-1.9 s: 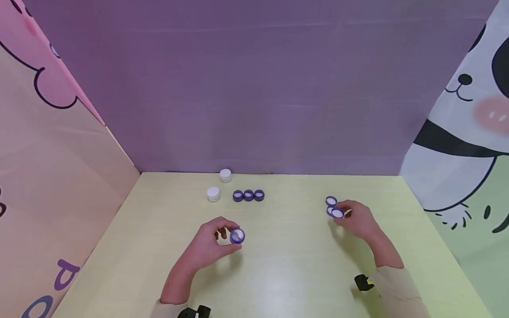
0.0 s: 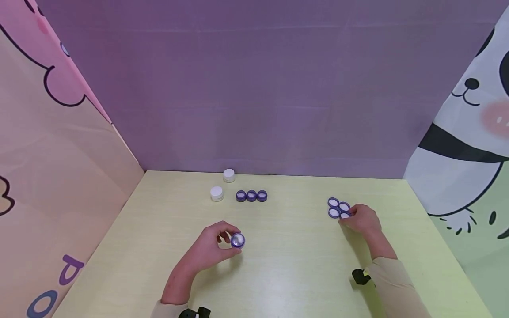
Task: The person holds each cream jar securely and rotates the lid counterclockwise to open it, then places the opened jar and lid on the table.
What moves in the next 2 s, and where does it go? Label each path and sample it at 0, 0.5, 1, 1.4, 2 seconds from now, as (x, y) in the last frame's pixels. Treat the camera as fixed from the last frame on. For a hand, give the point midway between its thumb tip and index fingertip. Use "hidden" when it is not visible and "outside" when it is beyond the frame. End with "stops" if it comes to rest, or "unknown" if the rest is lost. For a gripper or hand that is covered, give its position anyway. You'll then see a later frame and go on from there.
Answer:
purple cream jar: (238, 240) (237, 240) (246, 232) (252, 216) (261, 198)
left hand: (234, 240) (234, 240) (242, 231) (248, 217) (256, 200)
right hand: (336, 217) (336, 218) (335, 213) (324, 213) (310, 221)

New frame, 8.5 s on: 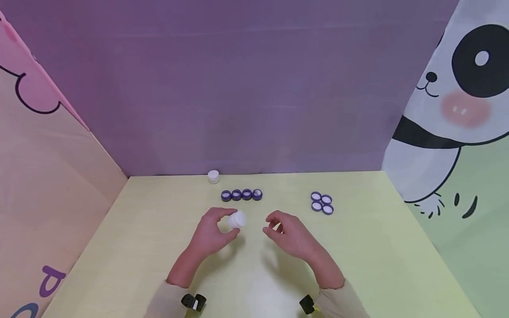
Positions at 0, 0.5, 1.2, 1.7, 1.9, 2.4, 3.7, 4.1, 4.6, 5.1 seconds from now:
white cream jar: (235, 221) (250, 227) (258, 230) (258, 233) (258, 233) (259, 231) (259, 234) stops
white jar lid: (239, 218) (255, 225) (264, 228) (264, 230) (265, 231) (266, 229) (265, 231) stops
left hand: (232, 218) (246, 225) (253, 229) (254, 232) (254, 232) (254, 229) (256, 232) stops
right hand: (257, 225) (258, 223) (256, 228) (256, 231) (256, 231) (261, 227) (262, 232) (260, 232) (265, 230) (260, 235)

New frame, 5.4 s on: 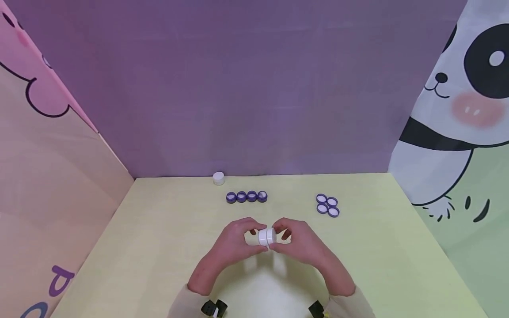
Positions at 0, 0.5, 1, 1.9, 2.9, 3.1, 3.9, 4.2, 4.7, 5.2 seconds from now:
white cream jar: (263, 237) (256, 232) (249, 230) (243, 233) (247, 239) (246, 242) (242, 244) (243, 244) (238, 245) (229, 241)
white jar lid: (272, 235) (278, 232) (282, 228) (311, 221) (340, 207) stops
left hand: (260, 236) (251, 231) (244, 230) (239, 233) (244, 240) (243, 242) (240, 244) (239, 244) (235, 245) (226, 242)
right hand: (263, 237) (268, 231) (273, 229) (302, 220) (330, 206) (332, 206) stops

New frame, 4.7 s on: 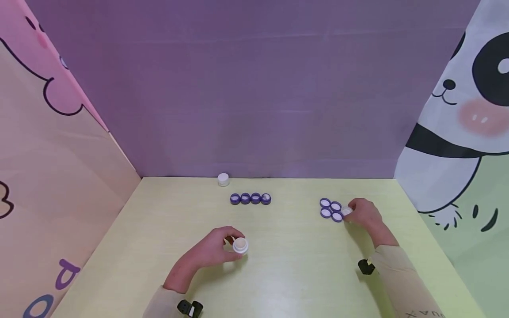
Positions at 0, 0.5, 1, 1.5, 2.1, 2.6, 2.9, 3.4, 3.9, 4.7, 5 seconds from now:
white cream jar: (240, 246) (231, 242) (224, 225) (220, 210) (220, 204) stops
left hand: (237, 246) (228, 242) (221, 224) (217, 210) (217, 204) (219, 201) (219, 201) (220, 201) (211, 190) (216, 182) (218, 180)
right hand: (338, 212) (339, 210) (322, 210) (308, 222) (292, 232) (275, 238) (273, 243) (272, 247) (273, 251) (267, 258) (267, 260)

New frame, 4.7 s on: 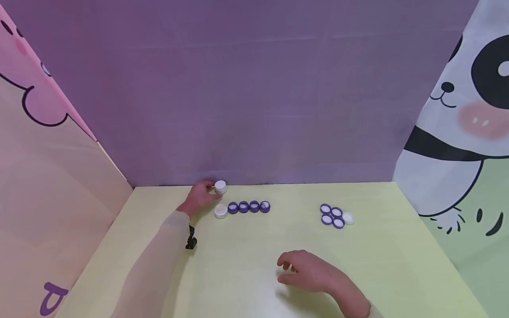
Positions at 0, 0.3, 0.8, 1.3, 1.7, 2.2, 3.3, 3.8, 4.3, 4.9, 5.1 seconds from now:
white cream jar with lid: (220, 186) (220, 186) (217, 186) (203, 191) (207, 204) (232, 221) (268, 248) (269, 250) (267, 255) stops
left hand: (213, 190) (214, 187) (214, 188) (199, 192) (204, 202) (227, 220) (262, 246) (261, 251) (261, 254) stops
right hand: (270, 271) (269, 273) (266, 266) (274, 242) (283, 239) (276, 237) (264, 246) (262, 248) (260, 251) (269, 251) (263, 254)

